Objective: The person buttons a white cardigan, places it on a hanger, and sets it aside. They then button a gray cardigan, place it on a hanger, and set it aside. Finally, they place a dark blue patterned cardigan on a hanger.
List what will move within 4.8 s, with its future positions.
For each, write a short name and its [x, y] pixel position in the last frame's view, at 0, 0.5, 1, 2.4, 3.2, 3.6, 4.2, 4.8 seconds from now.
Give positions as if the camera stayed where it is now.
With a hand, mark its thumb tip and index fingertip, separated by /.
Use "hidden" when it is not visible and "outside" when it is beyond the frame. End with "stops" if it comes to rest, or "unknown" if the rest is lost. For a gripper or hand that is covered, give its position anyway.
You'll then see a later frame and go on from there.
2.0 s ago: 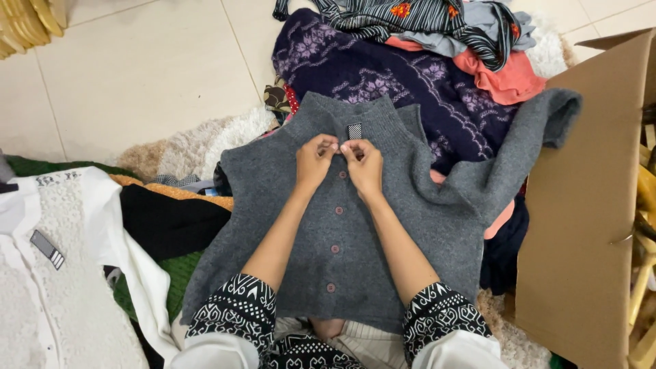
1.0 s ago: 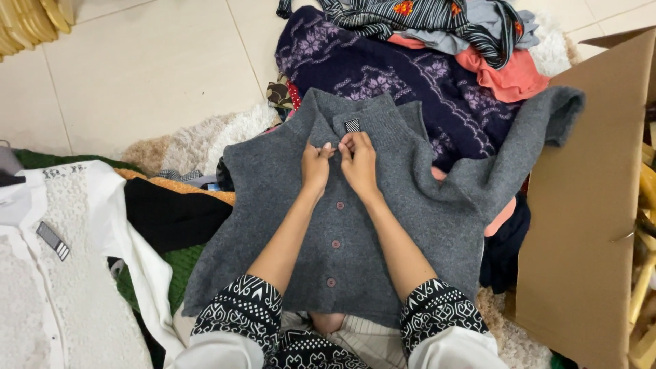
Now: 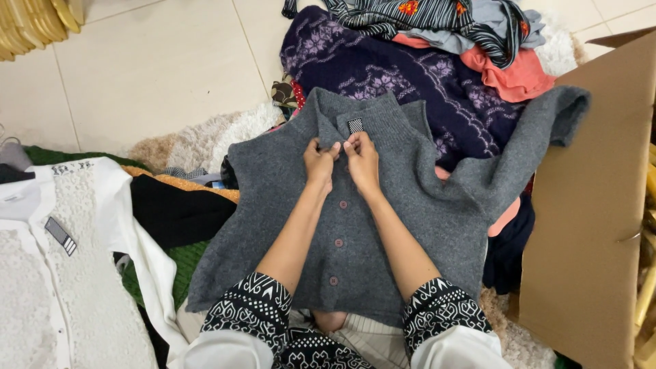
left hand: [340, 142]/[329, 136] [333, 146]/[325, 144] [337, 164]/[331, 149] [339, 171]/[340, 167] [329, 169]/[326, 170] [344, 210]/[338, 200] [335, 205]/[330, 201] [331, 206]/[330, 196]
right hand: [345, 145]/[347, 144] [355, 140]/[355, 140] [361, 159]/[362, 149] [342, 175]/[345, 173] [346, 174]/[347, 170] [351, 173]/[353, 179] [344, 207]/[345, 203] [334, 211]/[335, 208]

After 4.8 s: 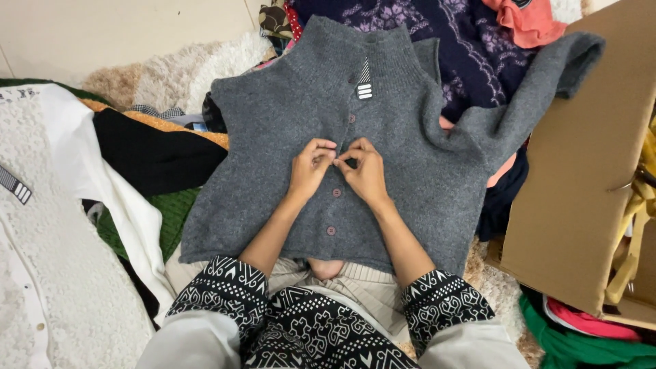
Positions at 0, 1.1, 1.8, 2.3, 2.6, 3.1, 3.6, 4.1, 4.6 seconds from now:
left hand: [334, 156]/[333, 146] [320, 143]/[314, 146] [331, 193]/[330, 188] [329, 196]/[333, 190] [329, 197]/[333, 189] [326, 190]/[325, 184] [317, 187]/[317, 185] [308, 188]/[304, 182] [328, 234]/[327, 229]
right hand: [337, 162]/[339, 158] [336, 169]/[341, 172] [336, 194]/[343, 193] [338, 197]/[340, 198] [338, 201]/[339, 207] [328, 200]/[329, 204] [333, 195]/[332, 190] [339, 193]/[339, 192] [338, 220]/[338, 222]

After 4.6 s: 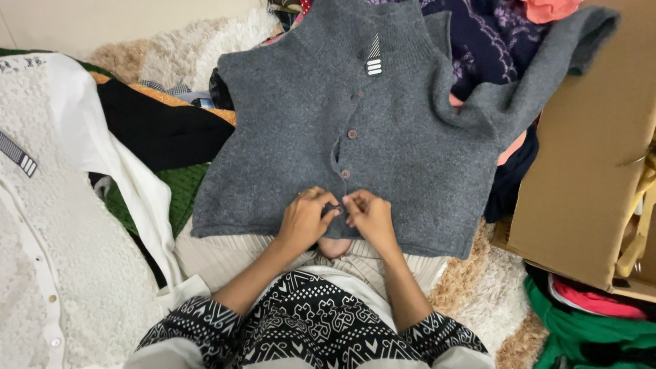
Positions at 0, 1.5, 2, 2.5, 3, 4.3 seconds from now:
left hand: [336, 213]/[334, 208] [318, 206]/[319, 197] [316, 154]/[316, 134] [273, 107]/[259, 80] [289, 109]/[280, 85] [604, 100]/[622, 98]
right hand: [345, 199]/[345, 201] [335, 213]/[340, 207] [332, 158]/[334, 138] [356, 136]/[352, 117] [439, 121]/[451, 100] outside

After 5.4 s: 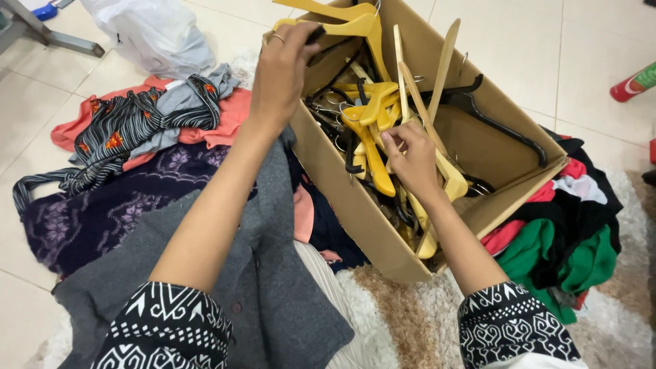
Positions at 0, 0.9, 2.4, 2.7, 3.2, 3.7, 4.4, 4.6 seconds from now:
gray knit cardigan: [220, 282] [220, 282] [220, 282] [225, 303] [210, 313] [190, 337] [231, 312] [237, 300]
black hanger with metal hook: [343, 43] [266, 137] [125, 333] [162, 256] [180, 230] [115, 291] [86, 293] [111, 263]
left hand: [312, 44]/[316, 23] outside/[45, 93] [12, 357]/[13, 343] [63, 308]/[48, 308] [7, 349]/[20, 338] [37, 345]/[45, 338] [110, 303]/[109, 304] [99, 302]/[104, 305]
right hand: [383, 134]/[382, 138] [302, 125]/[275, 114] [116, 350]/[141, 313] [175, 264]/[205, 256] [196, 234]/[218, 229] [130, 292]/[150, 280] [145, 277]/[137, 280] [199, 248]/[191, 246]

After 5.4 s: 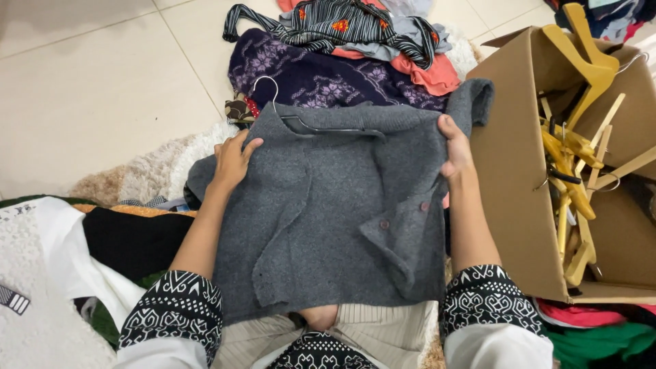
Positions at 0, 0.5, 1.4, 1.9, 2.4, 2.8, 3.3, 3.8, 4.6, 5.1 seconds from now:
gray knit cardigan: [330, 210] [329, 211] [317, 206] [319, 209] [320, 214] [319, 214] stops
left hand: [261, 140]/[254, 143] [268, 141]/[258, 140] [305, 205]/[278, 181] [295, 260]/[292, 246] [304, 165]/[297, 150] [301, 154]/[291, 144] [296, 149]/[292, 147] [297, 150]/[290, 152] [298, 150]/[291, 149] [299, 148]/[299, 143]
right hand: [438, 116]/[439, 118] [422, 94]/[416, 92] [328, 291]/[320, 251] [335, 303]/[337, 280] [316, 156]/[314, 147] [317, 149]/[316, 147] [304, 149]/[308, 134] [329, 129]/[337, 124] [306, 150]/[307, 148] [308, 150]/[307, 144]

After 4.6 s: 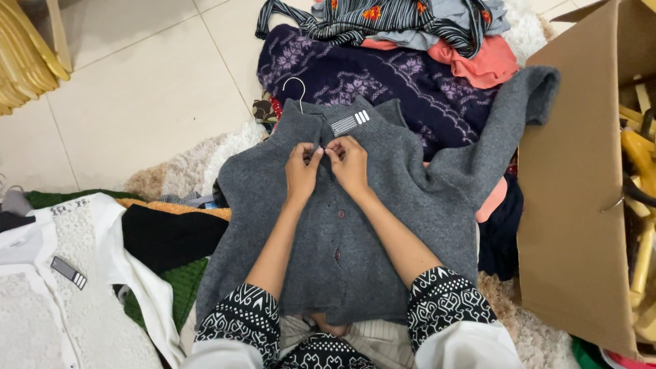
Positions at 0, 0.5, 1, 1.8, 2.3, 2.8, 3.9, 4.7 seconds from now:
left hand: [320, 149]/[314, 147] [319, 148]/[320, 142] [326, 151]/[320, 143] [328, 151]/[327, 143] [329, 155]/[325, 140] [323, 149]/[321, 138] [325, 183]/[323, 178] [329, 184]/[326, 179]
right hand: [327, 149]/[329, 147] [330, 149]/[329, 143] [330, 146]/[334, 141] [328, 147]/[337, 140] [330, 148]/[338, 143] [333, 149]/[344, 142] [333, 180]/[334, 180] [330, 179]/[336, 175]

